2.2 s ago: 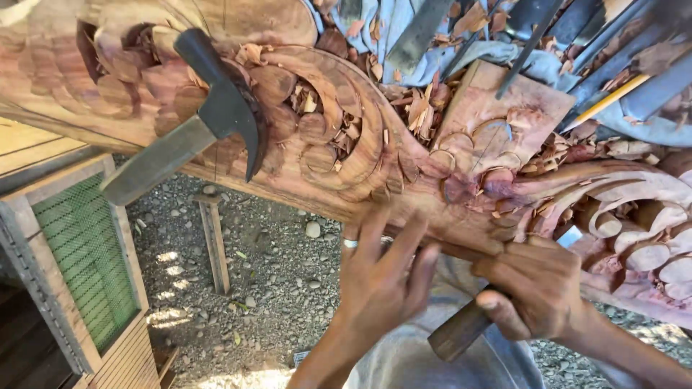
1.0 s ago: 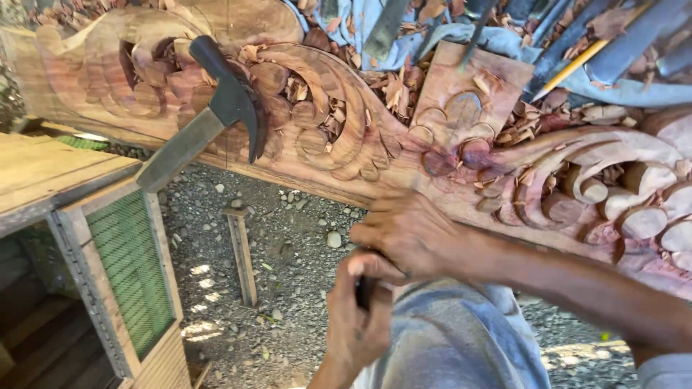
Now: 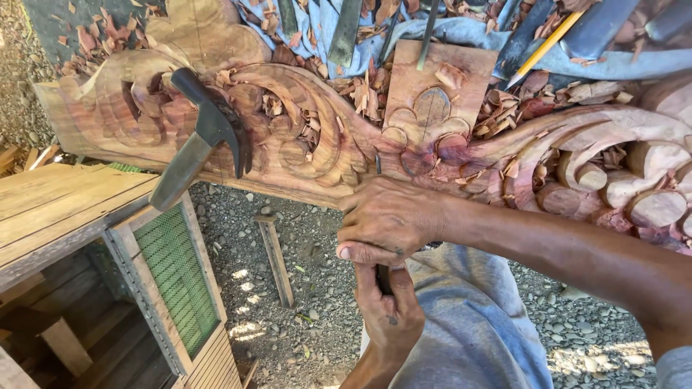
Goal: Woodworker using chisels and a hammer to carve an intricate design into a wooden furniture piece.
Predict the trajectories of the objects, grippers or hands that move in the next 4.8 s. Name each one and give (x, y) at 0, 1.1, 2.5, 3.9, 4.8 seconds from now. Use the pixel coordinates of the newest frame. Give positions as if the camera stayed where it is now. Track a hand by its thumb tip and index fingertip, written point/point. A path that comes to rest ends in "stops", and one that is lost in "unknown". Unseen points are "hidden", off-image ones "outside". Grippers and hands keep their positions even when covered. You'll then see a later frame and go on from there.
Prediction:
wide flat chisel with dark handle: (382, 232) (382, 249) (386, 252) (377, 258) (373, 253)
left hand: (394, 262)/(381, 235) (386, 284)/(375, 263) (408, 266)/(400, 260) (379, 296)/(382, 283) (368, 285)/(367, 281)
right hand: (345, 258)/(372, 241) (362, 267)/(371, 253) (361, 280)/(363, 269) (349, 279)/(362, 261) (345, 263)/(361, 251)

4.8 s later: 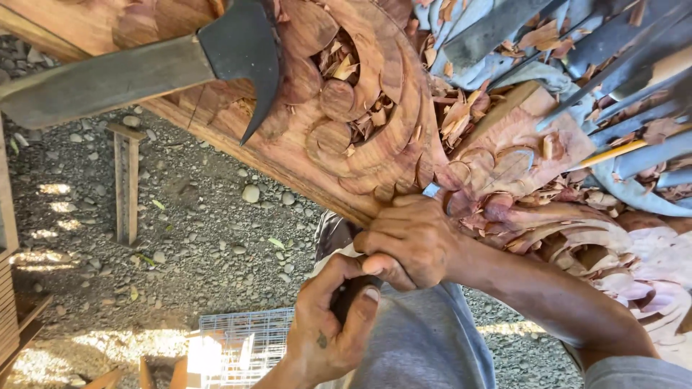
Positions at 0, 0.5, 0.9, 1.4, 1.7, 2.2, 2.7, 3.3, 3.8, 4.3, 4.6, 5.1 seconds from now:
wide flat chisel with dark handle: (387, 254) (385, 254) (416, 293) (441, 353) (444, 350) (453, 343) (392, 268) (390, 256) (391, 258) (397, 251) (398, 245) (400, 235)
left hand: (369, 288)/(366, 281) (369, 296)/(364, 286) (359, 285)/(362, 261) (461, 248)/(465, 192) (478, 216)/(484, 154) (450, 273)/(450, 248) (381, 312)/(380, 273) (377, 289)/(378, 277) (374, 290)/(378, 272) (379, 281)/(384, 269) (377, 277)/(383, 270) (362, 265)/(368, 253)
right hand: (363, 264)/(367, 247) (360, 275)/(364, 250) (392, 311)/(393, 279) (439, 334)/(426, 319) (440, 332)/(427, 318) (439, 339)/(432, 309) (364, 304)/(346, 250) (366, 276)/(365, 255) (371, 272)/(375, 261) (378, 256)/(383, 252) (375, 255)/(383, 251) (382, 246)/(380, 236)

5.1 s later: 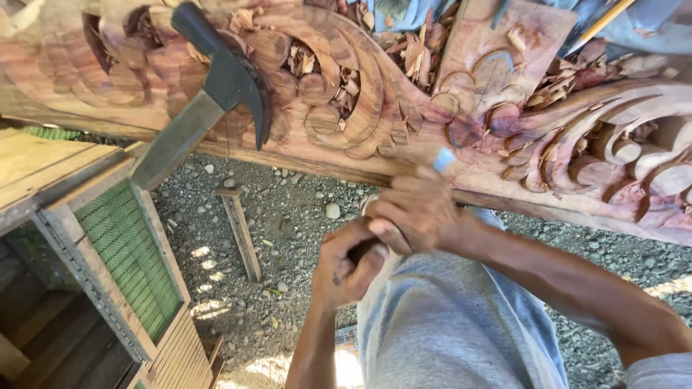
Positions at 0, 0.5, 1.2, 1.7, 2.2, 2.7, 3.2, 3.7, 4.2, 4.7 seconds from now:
wide flat chisel with dark handle: (396, 211) outside outside stops
left hand: (374, 248)/(378, 236) (429, 222)/(411, 173) (406, 225)/(414, 191) (368, 227)/(378, 212) (342, 229)/(355, 208) (305, 145)/(294, 101) (298, 139)/(282, 92) (285, 146)/(265, 103) (297, 144)/(280, 106) (284, 143)/(265, 108)
right hand: (372, 224)/(378, 217) outside outside outside unknown

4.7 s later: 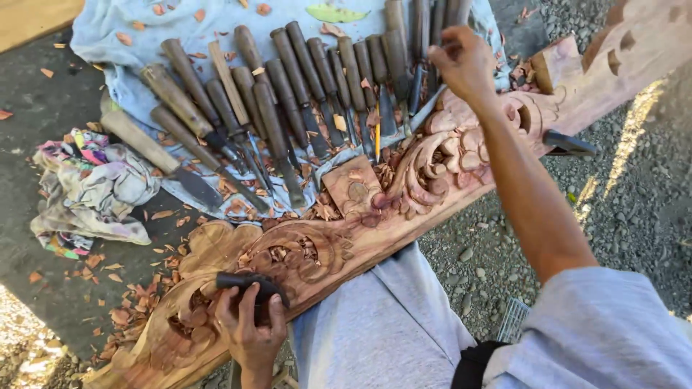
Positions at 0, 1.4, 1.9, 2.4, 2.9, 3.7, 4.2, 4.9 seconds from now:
narrow chisel with light wooden handle: (242, 117) hidden (348, 273) (345, 268) (345, 262) (345, 251) (356, 272) (267, 348)
left hand: (274, 295)/(255, 285) (268, 296)/(251, 283) (341, 312)/(335, 278) (371, 306)/(357, 280) (376, 304)/(363, 282) (372, 301)/(361, 279) (383, 320)/(367, 298) (301, 385)/(294, 346)

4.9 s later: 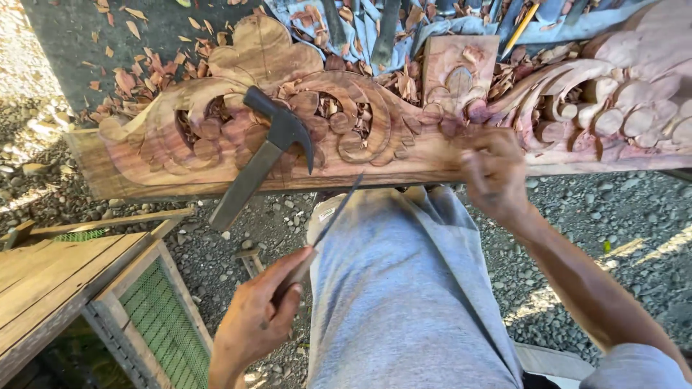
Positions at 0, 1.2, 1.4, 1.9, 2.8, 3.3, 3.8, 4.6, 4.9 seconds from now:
claw hammer: (272, 146) (272, 146) (272, 146) (271, 161) (193, 199) (137, 227) (234, 250) (395, 193) (495, 167)
narrow chisel with light wooden handle: (316, 246) hidden outside outside outside outside hidden hidden hidden
gouge with brown pale-ended handle: hidden outside outside outside outside outside outside (512, 157) (509, 159)
left hand: (303, 288)/(308, 247) outside outside (256, 118)/(233, 98) unknown
right hand: (457, 158)/(459, 163) (643, 81)/(663, 61) (664, 59)/(691, 38) outside outside outside unknown

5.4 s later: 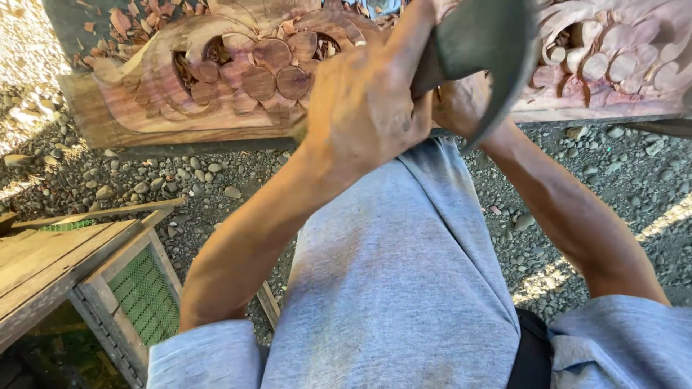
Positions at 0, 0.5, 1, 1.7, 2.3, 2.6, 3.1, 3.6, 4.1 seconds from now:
claw hammer: (449, 54) (439, 37) (425, 84) (245, 125) (210, 247) (203, 257) (277, 184) (296, 201) (241, 169)
gouge with brown pale-ended handle: (445, 64) (445, 72) (466, 55) (512, 18) (350, 133) (353, 129) (363, 122) (365, 122) (396, 125)
left hand: (415, 85)/(418, 18) (407, 70)/outside (398, 87)/(410, 54) (284, 122)/(266, 106) (275, 208)/(255, 203) (277, 215)/(261, 209) (312, 164)/(291, 154) (310, 191)/(308, 181) (287, 165)/(270, 151)
right hand: (420, 84)/(418, 72) (431, 83)/(423, 71) (419, 90)/(418, 76) (481, 73)/(483, 43) (334, 176)/(330, 156) (340, 163)/(332, 151) (351, 138)/(338, 149) (355, 138)/(342, 144) (397, 144)/(371, 154)

